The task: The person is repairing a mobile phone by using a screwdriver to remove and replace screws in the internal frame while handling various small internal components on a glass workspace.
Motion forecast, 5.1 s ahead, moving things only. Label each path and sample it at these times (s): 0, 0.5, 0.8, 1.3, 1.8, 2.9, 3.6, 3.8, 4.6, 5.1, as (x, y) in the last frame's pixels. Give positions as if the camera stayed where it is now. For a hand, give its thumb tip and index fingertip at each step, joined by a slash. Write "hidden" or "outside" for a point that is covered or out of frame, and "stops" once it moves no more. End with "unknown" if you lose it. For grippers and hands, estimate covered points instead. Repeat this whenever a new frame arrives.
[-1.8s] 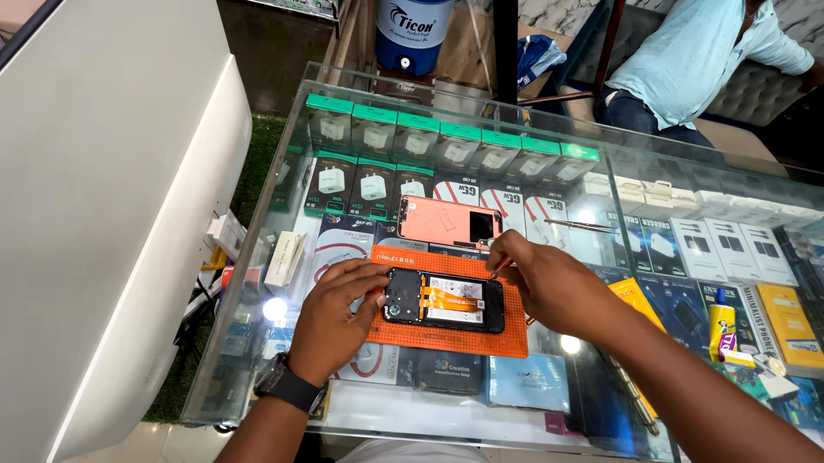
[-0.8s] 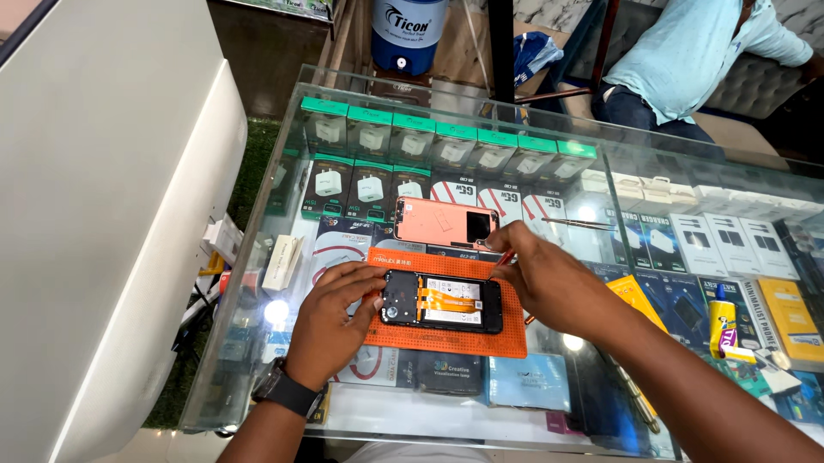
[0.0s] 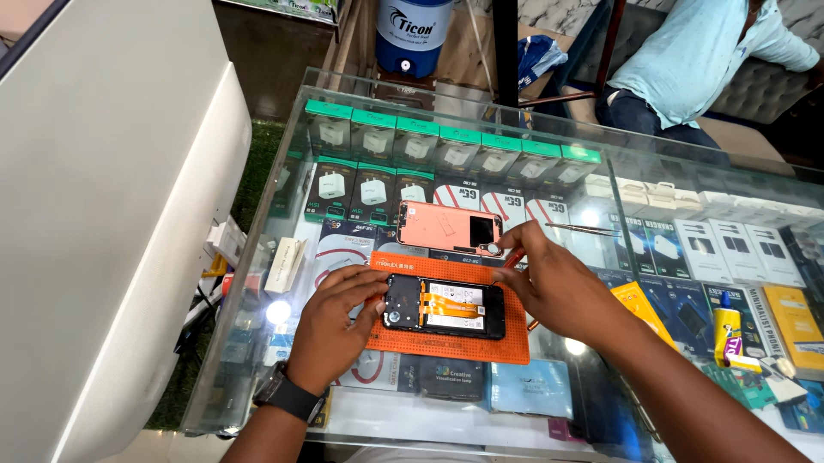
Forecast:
red precision screwdriver: (514, 258) (510, 238) (467, 213) (458, 214) (515, 243) (556, 303) (556, 303) (556, 304) (568, 305) (558, 305)
left hand: (380, 304)/(386, 288) (379, 307)/(385, 291) (376, 307)/(382, 290) (379, 307)/(383, 290) (378, 307)/(384, 290) (379, 304)/(385, 287) (449, 324)/(456, 289) (488, 318)/(495, 287) (509, 333)/(503, 289) (502, 331)/(498, 283)
right hand: (497, 275)/(507, 242) (502, 245)/(516, 231) (458, 213)/(481, 203) (450, 214)/(473, 206) (506, 246)/(535, 241) (550, 301)/(578, 301) (548, 301)/(576, 301) (549, 302)/(576, 303) (561, 301)/(591, 304) (551, 304)/(579, 305)

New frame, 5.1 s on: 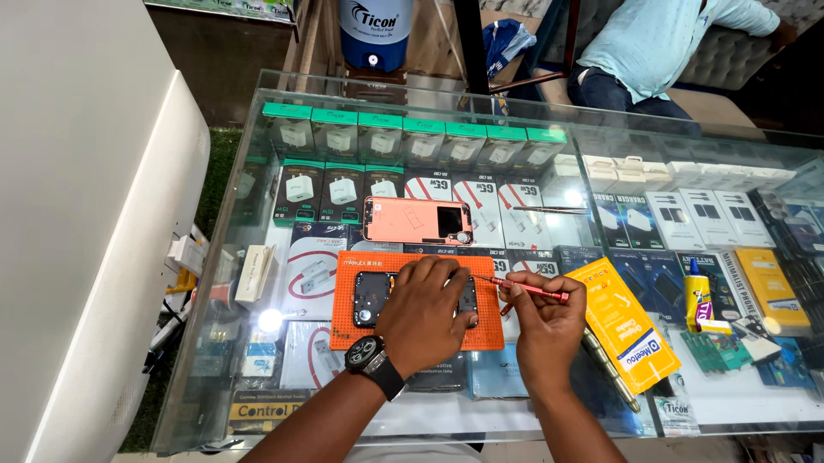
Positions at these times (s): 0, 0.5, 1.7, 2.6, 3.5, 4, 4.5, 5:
red precision screwdriver: (524, 287) (519, 288) (485, 256) (484, 255) (476, 260) (477, 260) (482, 251) (481, 254)
right hand: (518, 287)/(544, 285) (514, 287)/(541, 285) (484, 264)/(485, 247) (483, 263)/(485, 244) (479, 272)/(467, 248) (476, 254)/(496, 239) (468, 266)/(473, 237) (494, 264)/(482, 240)

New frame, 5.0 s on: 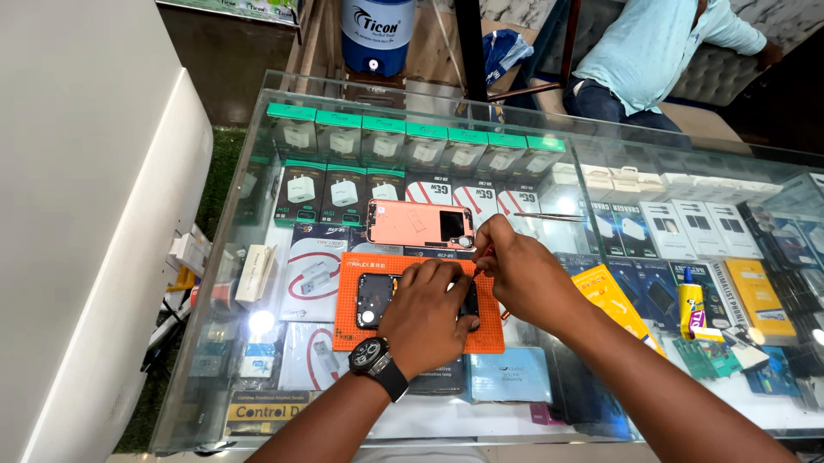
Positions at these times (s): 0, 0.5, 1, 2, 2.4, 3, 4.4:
red precision screwdriver: (485, 257) (484, 253) (471, 222) (437, 209) (520, 265) (524, 304) (522, 306)
left hand: (473, 324)/(466, 279) (473, 325)/(462, 287) (380, 265)/(375, 241) (363, 256)/(360, 238) (380, 272)/(380, 249) (437, 342)/(453, 318) (440, 342)/(454, 317)
right hand: (498, 267)/(487, 244) (472, 249)/(490, 234) (463, 223)/(490, 210) (428, 208)/(453, 198) (511, 268)/(542, 259) (516, 307)/(547, 299) (511, 309)/(542, 303)

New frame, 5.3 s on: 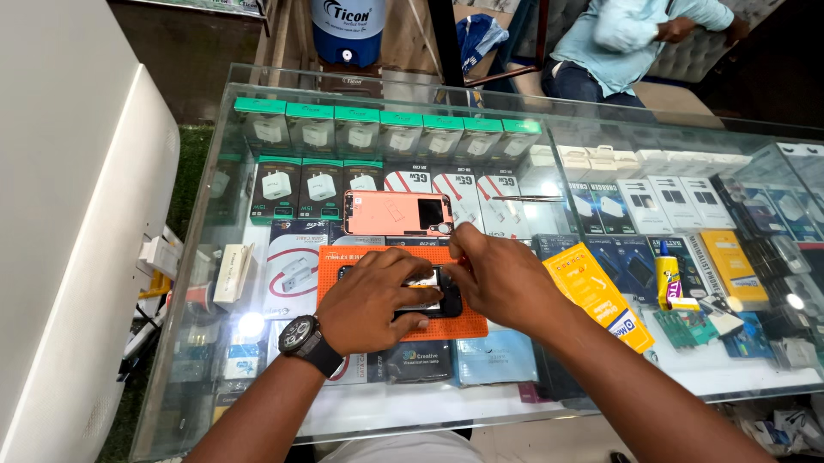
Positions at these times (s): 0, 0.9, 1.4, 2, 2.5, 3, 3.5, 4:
red precision screwdriver: (461, 261) (460, 262) (454, 267) (461, 259) (462, 259) (453, 266) (456, 253) (419, 198)
left hand: (422, 326)/(436, 301) (422, 328)/(433, 300) (420, 327)/(435, 300) (422, 329)/(435, 302) (421, 327)/(436, 302) (421, 327)/(435, 301) (416, 327)/(432, 302) (331, 244)/(332, 226)
right hand: (452, 271)/(467, 258) (449, 278)/(467, 252) (459, 277)/(445, 254) (450, 273)/(464, 249) (451, 266)/(465, 250) (478, 285)/(456, 259) (450, 266)/(460, 243) (413, 199)/(436, 190)

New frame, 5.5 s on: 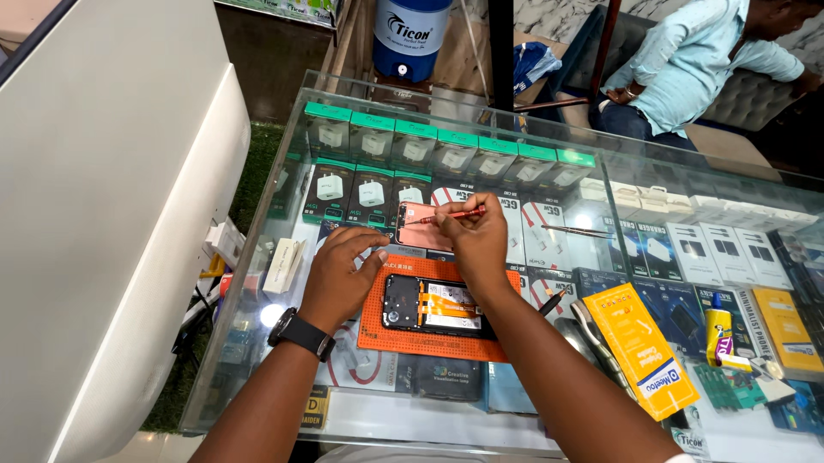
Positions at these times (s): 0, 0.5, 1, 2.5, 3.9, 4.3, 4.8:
red precision screwdriver: (448, 216) (550, 278) (563, 319) (558, 318) (528, 297) (513, 288) (519, 279)
right hand: (443, 214)/(465, 208) (546, 276)/(572, 275) (562, 317)/(584, 318) (553, 318)/(577, 320) (525, 304)/(537, 294) (504, 296)/(526, 287) (513, 283)/(535, 270)

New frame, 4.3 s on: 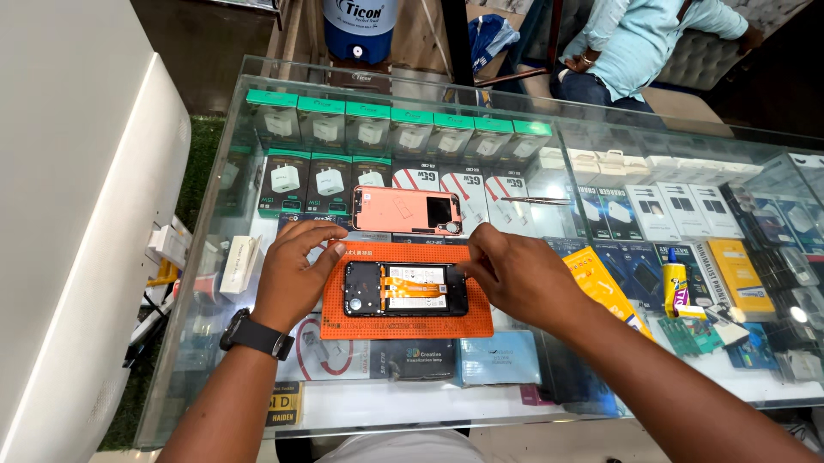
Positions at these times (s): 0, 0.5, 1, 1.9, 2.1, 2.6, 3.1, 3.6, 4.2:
right hand: (464, 272)/(486, 260) (473, 258)/(494, 242) (463, 271)/(471, 246) (476, 276)/(462, 249) (468, 278)/(490, 257) (466, 273)/(489, 246) (473, 269)/(486, 253) (489, 274)/(479, 250) (468, 255)/(487, 242)

